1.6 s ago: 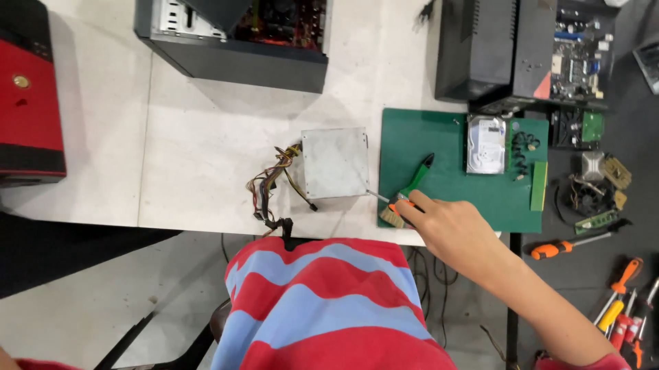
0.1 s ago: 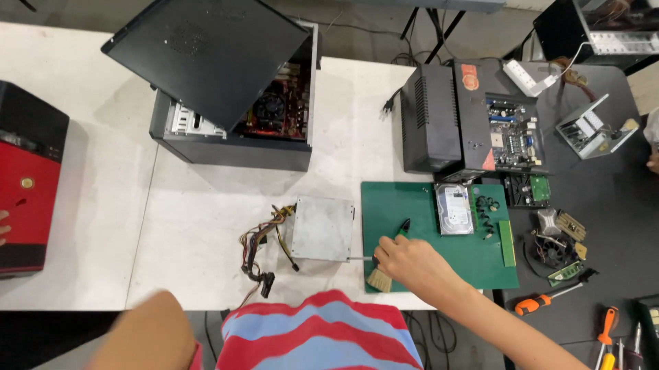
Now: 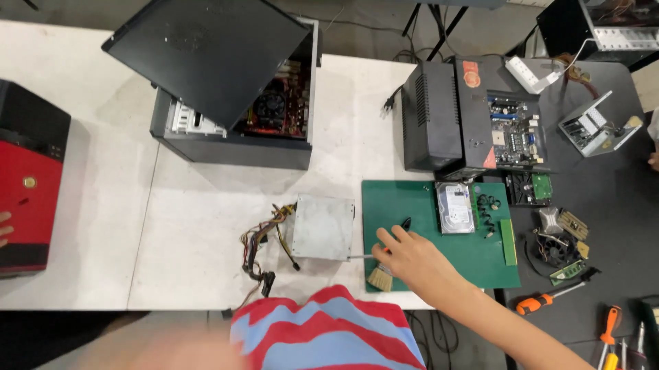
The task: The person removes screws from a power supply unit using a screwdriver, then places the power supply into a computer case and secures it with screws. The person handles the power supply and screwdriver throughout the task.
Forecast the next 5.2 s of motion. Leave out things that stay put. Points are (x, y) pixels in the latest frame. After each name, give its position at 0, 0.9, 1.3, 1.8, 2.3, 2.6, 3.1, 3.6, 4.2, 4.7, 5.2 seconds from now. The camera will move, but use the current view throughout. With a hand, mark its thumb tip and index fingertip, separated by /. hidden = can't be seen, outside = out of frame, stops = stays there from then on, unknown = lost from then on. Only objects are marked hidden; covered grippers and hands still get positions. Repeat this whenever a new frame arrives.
orange and black screwdriver: (375, 256) (361, 264) (377, 255) (372, 260) (375, 256) (368, 260) (386, 270) (455, 304) (434, 287) (439, 285) (418, 272)
left hand: (310, 31)/(311, 11) (318, 263)/(323, 229) (314, 265)/(323, 230) (313, 262)/(322, 230) (312, 260)/(324, 229) (311, 261)/(324, 229) (312, 259)/(323, 231) (311, 257)/(323, 229) (307, 256)/(323, 229) (315, 264)/(323, 230) (343, 231)/(346, 226)
right hand: (412, 257)/(387, 252) (402, 273)/(375, 274) (385, 259)/(380, 243) (409, 259)/(396, 266) (392, 255)/(395, 251) (390, 262)/(389, 262) (412, 289)/(408, 278) (444, 321)/(446, 322) (427, 292)/(425, 303) (430, 290)/(428, 297) (426, 284)/(403, 290)

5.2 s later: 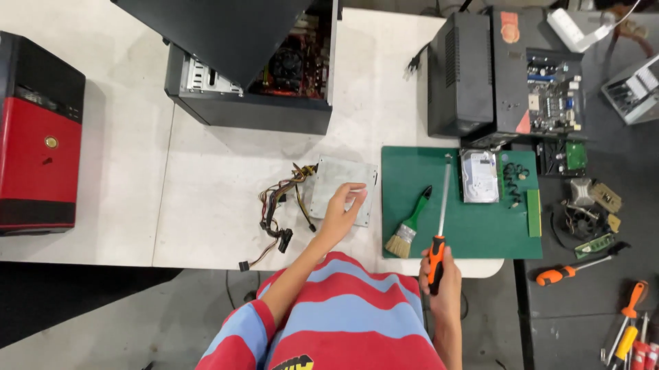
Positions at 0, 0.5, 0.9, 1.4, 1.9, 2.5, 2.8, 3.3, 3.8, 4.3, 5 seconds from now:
orange and black screwdriver: (440, 236) (403, 238) (401, 239) (407, 241) (409, 252) (407, 248) (410, 249) (411, 248) (397, 207) (402, 207) (392, 207)
small screw: (448, 157) (372, 159) (360, 164) (354, 161) (355, 171) (360, 168) (362, 167) (355, 164) (315, 145) (326, 143) (321, 146)
left hand: (363, 192)/(367, 188) (356, 154)/(364, 142) (354, 160)/(357, 151) (346, 157)/(349, 140) (348, 163)/(352, 145) (354, 159)/(355, 154) (355, 163)/(359, 159) (353, 166)/(361, 162) (311, 149)/(318, 142) (313, 145)/(327, 132) (311, 147)/(319, 138)
right hand: (448, 248)/(424, 254) (417, 246)/(397, 264) (413, 249)/(396, 261) (417, 255)/(411, 264) (417, 265)/(411, 266) (410, 265)/(421, 257) (412, 265)/(424, 257) (413, 261)/(425, 252) (421, 229)/(432, 218) (424, 232)/(435, 218) (413, 231)/(422, 219)

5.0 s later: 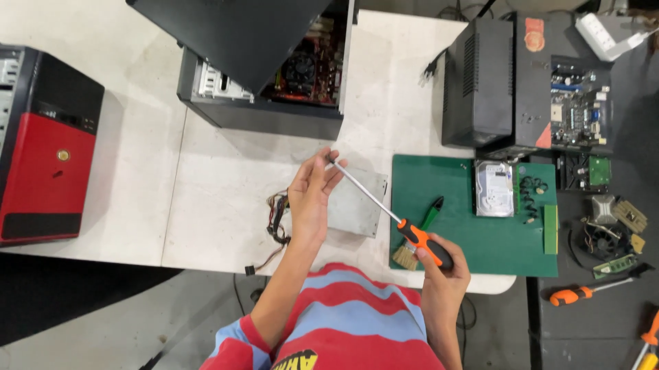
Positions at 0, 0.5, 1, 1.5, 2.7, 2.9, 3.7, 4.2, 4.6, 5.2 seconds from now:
orange and black screwdriver: (401, 223) (396, 213) (392, 211) (391, 215) (409, 214) (411, 215) (447, 219) (431, 214) stops
small screw: (331, 159) (323, 150) (330, 153) (331, 157) (351, 168) (359, 168) (388, 166) (366, 160) (366, 163) (365, 167)
left hand: (320, 162)/(328, 151) (315, 152)/(323, 144) (323, 151)/(327, 146) (325, 155)/(328, 151) (356, 176)/(350, 166) (338, 163)/(342, 151) (345, 186)/(331, 171) (347, 189)/(334, 181) (340, 187)/(334, 180) (342, 185)/(333, 185)
right hand: (422, 249)/(432, 236) (417, 238)/(425, 226) (413, 235)/(419, 224) (412, 235)/(414, 224) (441, 223)/(436, 225) (445, 223)/(442, 221) (483, 234)/(482, 239) (467, 228)/(468, 232) (467, 232)/(470, 237) (464, 227)/(466, 232)

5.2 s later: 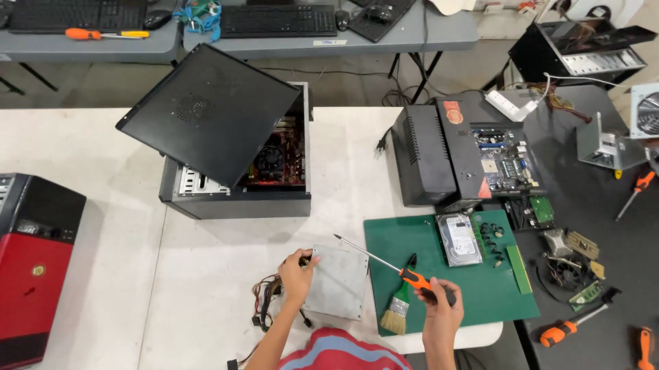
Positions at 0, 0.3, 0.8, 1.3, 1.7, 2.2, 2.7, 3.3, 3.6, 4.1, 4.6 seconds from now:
orange and black screwdriver: (402, 272) (404, 271) (400, 262) (380, 267) (373, 269) (373, 267) (371, 268) (372, 266) (370, 267) (350, 257) (318, 246)
small screw: (337, 235) (339, 232) (333, 234) (319, 250) (314, 252) (314, 252) (313, 246) (312, 249) (311, 250) hidden hidden
right hand: (434, 278)/(437, 283) (438, 277)/(441, 283) (433, 266)/(443, 271) (408, 265)/(419, 269) (400, 267)/(410, 271) (400, 264)/(409, 269) (398, 269)/(405, 277) (398, 265)/(409, 270) (397, 266)/(408, 271) (368, 251)/(383, 251) (328, 246)/(327, 234)

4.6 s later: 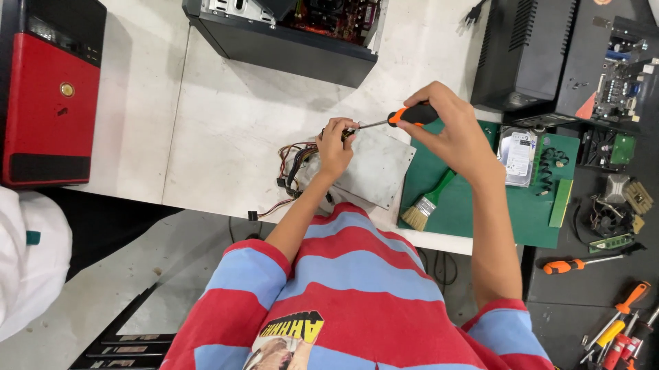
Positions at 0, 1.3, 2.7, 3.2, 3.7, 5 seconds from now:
orange and black screwdriver: (390, 120) (391, 108) (395, 108) (384, 108) (384, 105) (371, 110)
left hand: (353, 134)/(357, 129) (351, 138)/(361, 127) (354, 140)/(360, 119) (371, 116)/(370, 123) (375, 119)/(381, 108) (378, 116)/(371, 124)
right hand: (402, 123)/(408, 107) (431, 99)/(401, 80) (395, 65)/(440, 78) (431, 105)/(393, 68) (387, 72)/(407, 64) (385, 113)/(376, 94)

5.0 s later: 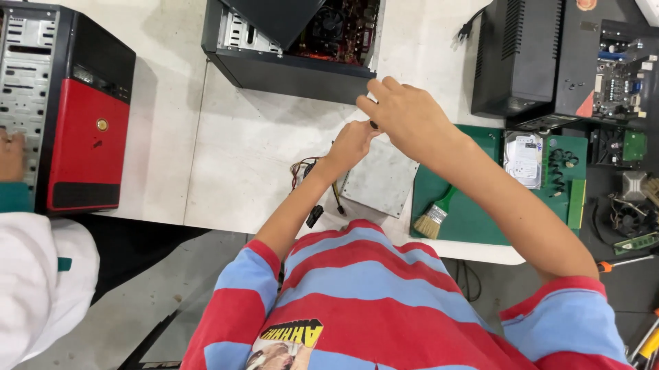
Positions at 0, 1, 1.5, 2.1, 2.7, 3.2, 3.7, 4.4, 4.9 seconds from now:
left hand: (381, 131)/(376, 139) (381, 136)/(382, 136) (375, 138)/(383, 132) (373, 135)/(361, 143) (365, 137)/(370, 140) (368, 141)/(383, 129) (371, 141)/(378, 134) (369, 143)/(372, 145) (362, 139)/(363, 146)
right hand: (386, 126)/(376, 110) (382, 103)/(407, 117) (396, 102)/(400, 102) (367, 86)/(389, 96) (421, 114)/(383, 104) (392, 128)/(375, 94) (392, 134)/(365, 107) (386, 123)/(391, 111) (384, 125)/(384, 110)

